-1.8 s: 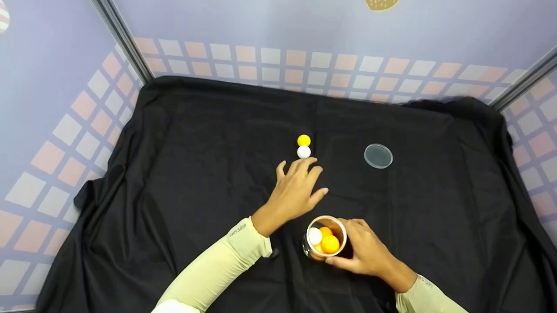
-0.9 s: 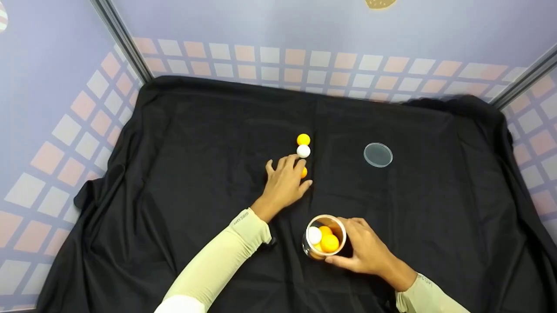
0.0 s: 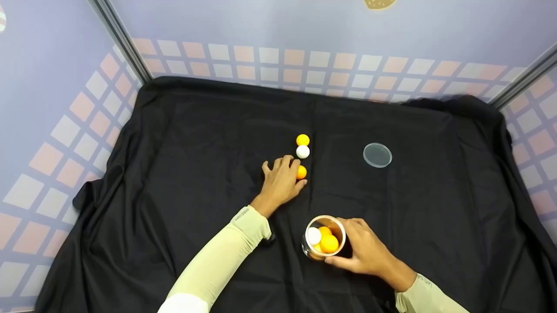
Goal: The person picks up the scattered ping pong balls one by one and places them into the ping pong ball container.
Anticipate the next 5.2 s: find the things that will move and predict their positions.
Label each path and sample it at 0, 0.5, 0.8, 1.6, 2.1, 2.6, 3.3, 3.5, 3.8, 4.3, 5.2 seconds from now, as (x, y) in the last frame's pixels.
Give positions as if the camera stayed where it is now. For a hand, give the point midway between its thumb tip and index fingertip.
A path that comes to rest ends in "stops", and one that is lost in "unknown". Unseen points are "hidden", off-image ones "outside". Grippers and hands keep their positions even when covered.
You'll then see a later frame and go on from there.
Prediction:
orange ping pong ball: (301, 172) (301, 172) (301, 172) (307, 172) (312, 174) (317, 177) (321, 182) (321, 186) (323, 190) (326, 199) (325, 212)
left hand: (299, 168) (298, 168) (298, 168) (304, 169) (309, 171) (315, 174) (318, 180) (319, 183) (321, 187) (324, 195) (322, 210)

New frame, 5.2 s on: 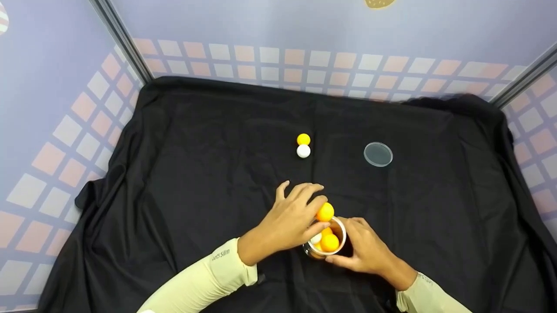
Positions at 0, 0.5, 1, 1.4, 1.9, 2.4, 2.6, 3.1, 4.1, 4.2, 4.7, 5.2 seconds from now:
orange ping pong ball: (325, 211) (327, 221) (329, 228) (330, 229) (329, 229) (325, 232) (324, 227) stops
left hand: (323, 209) (324, 217) (326, 225) (327, 227) (327, 227) (327, 226) (326, 224) (328, 222) (347, 206) (347, 203) (342, 190) (333, 174)

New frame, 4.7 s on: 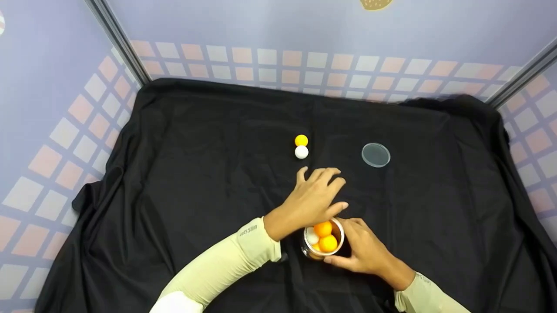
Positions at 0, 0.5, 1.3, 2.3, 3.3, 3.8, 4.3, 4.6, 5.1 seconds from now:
white ping pong ball: (301, 152) (301, 152) (301, 152) (301, 152) (303, 151) (303, 152) (302, 156) (302, 161) (308, 173)
left hand: (340, 190) (331, 174) (320, 153) (300, 147) (297, 149) (299, 150) (299, 155) (300, 159) (305, 172)

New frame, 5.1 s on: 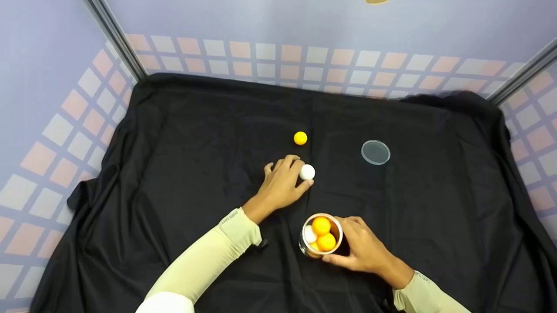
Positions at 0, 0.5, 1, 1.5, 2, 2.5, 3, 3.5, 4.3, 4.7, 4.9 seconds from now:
white ping pong ball: (307, 172) (308, 187) (311, 199) (317, 214) (323, 225) (325, 230) (325, 233) (326, 236) (324, 234) (324, 235) (315, 241)
left hand: (304, 170) (306, 185) (309, 198) (315, 213) (320, 225) (322, 230) stops

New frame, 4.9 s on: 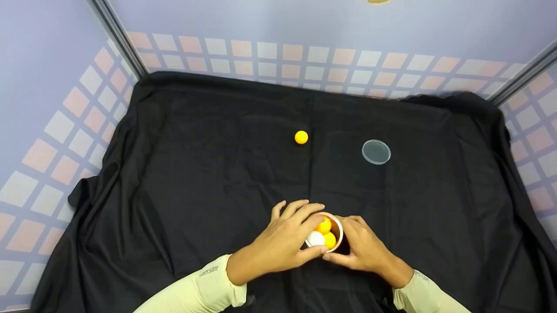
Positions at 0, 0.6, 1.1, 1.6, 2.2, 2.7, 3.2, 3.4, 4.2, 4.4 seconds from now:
left hand: (323, 231) (324, 225) (328, 200) (325, 177) (313, 146) (302, 132) (297, 131) (299, 132) stops

